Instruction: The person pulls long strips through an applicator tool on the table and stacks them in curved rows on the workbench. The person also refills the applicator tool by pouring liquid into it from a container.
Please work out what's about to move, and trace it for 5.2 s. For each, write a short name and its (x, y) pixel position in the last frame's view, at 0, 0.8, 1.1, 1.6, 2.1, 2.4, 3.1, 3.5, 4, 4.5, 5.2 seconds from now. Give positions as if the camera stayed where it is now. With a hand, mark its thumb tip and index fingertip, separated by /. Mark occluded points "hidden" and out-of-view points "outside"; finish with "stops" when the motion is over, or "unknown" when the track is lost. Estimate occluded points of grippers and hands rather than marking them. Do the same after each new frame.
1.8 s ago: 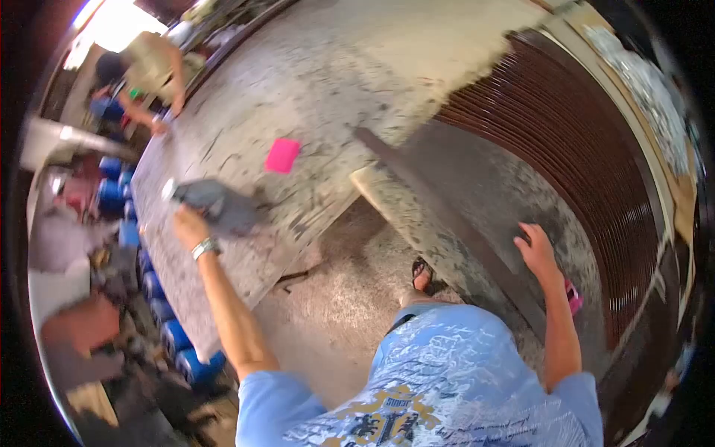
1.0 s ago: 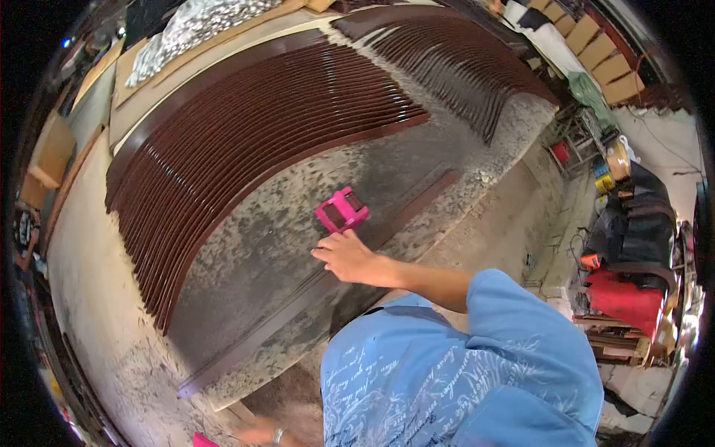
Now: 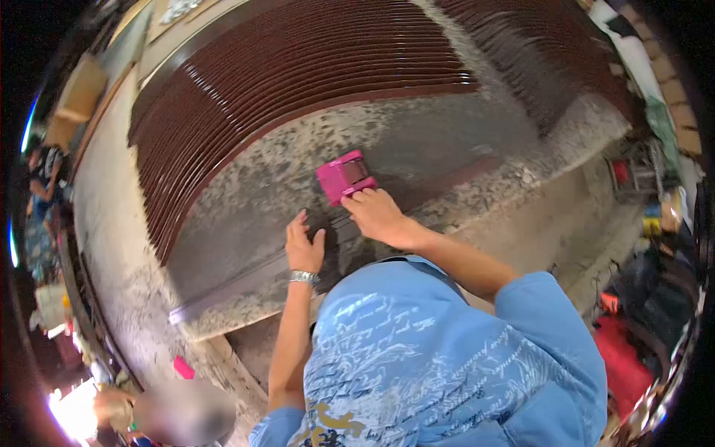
long brown leather strip: (344, 232) (352, 229) (339, 237) (264, 173) outside outside outside outside (318, 232) (311, 231) (268, 239)
left hand: (321, 232)/(303, 212) (344, 216)/(315, 171) (292, 276)/(282, 266) (106, 323)/(99, 312) unknown
right hand: (356, 218)/(351, 204) (459, 193)/(455, 184) (476, 192)/(474, 182) (458, 180)/(466, 177) (371, 170)/(383, 175) (374, 178)/(370, 174) (363, 160)/(375, 161) (376, 160)/(386, 154) (478, 184)/(476, 180) (313, 224)/(306, 219) (330, 196)/(325, 191)

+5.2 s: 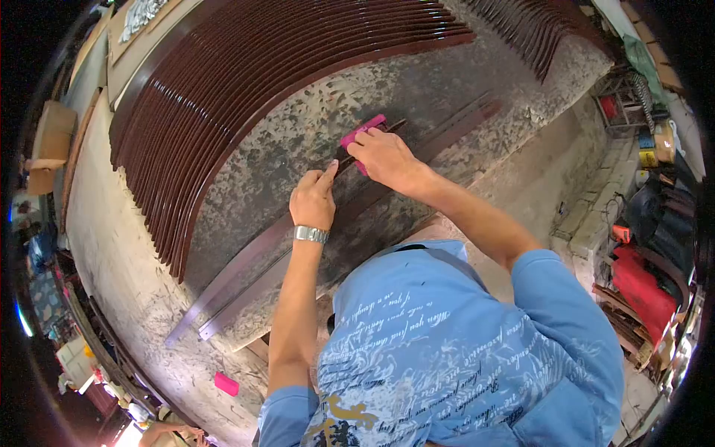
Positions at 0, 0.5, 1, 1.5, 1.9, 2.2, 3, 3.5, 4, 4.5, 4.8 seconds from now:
long brown leather strip: (285, 226) (268, 241) (298, 208) (379, 141) (451, 107) (496, 106) (557, 113) (233, 222) (207, 277) (259, 223) (326, 170)
left hand: (326, 182)/(335, 165) (306, 197)/(316, 185) (355, 160)/(359, 151) (370, 151)/(369, 145) (378, 145)/(374, 140) (381, 141)/(375, 139) (427, 116)/(420, 117) (122, 392)/(122, 389) (141, 418)/(141, 419) (160, 371)/(161, 378) (188, 317)/(187, 324)
right hand: (363, 157)/(357, 153) (347, 178)/(341, 175) (386, 146)/(379, 143) (496, 90)/(498, 89) (569, 92)/(568, 86) (603, 110)/(604, 107) (675, 168)/(675, 166) (399, 140)/(392, 136) (334, 179)/(327, 174) (413, 121)/(412, 119) (479, 97)/(480, 95)

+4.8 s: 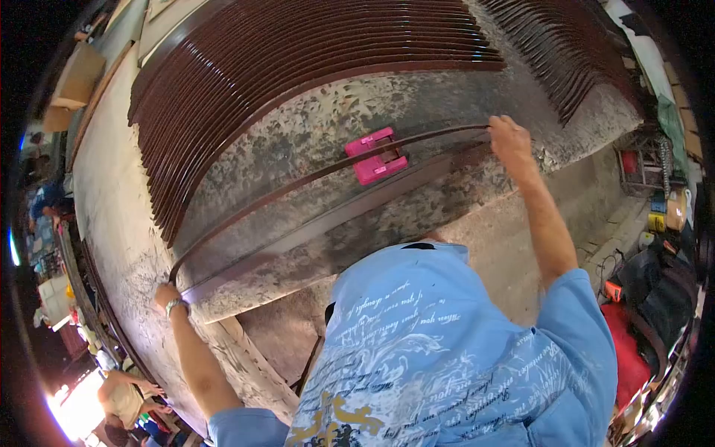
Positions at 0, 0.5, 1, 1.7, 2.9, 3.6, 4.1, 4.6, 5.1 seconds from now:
long brown leather strip: (324, 172) (453, 132) (537, 135) (466, 109) (287, 118) (297, 96) (315, 87) (326, 87) (324, 86)
left hand: (170, 281)/(167, 288) (255, 224)/(251, 228) (387, 145)/(382, 147) (238, 144)/(232, 139) (201, 228)/(184, 215) (199, 205)/(195, 199) (195, 213)/(191, 196) (198, 212)/(190, 194) (192, 221)/(183, 203)
right hand: (492, 129)/(494, 127) (590, 145)/(591, 141) (650, 206)/(654, 201) (646, 181)/(649, 176) (461, 108)/(455, 83) (439, 78)/(432, 71) (469, 86)/(464, 70) (462, 88)/(467, 80) (474, 84)/(486, 80)

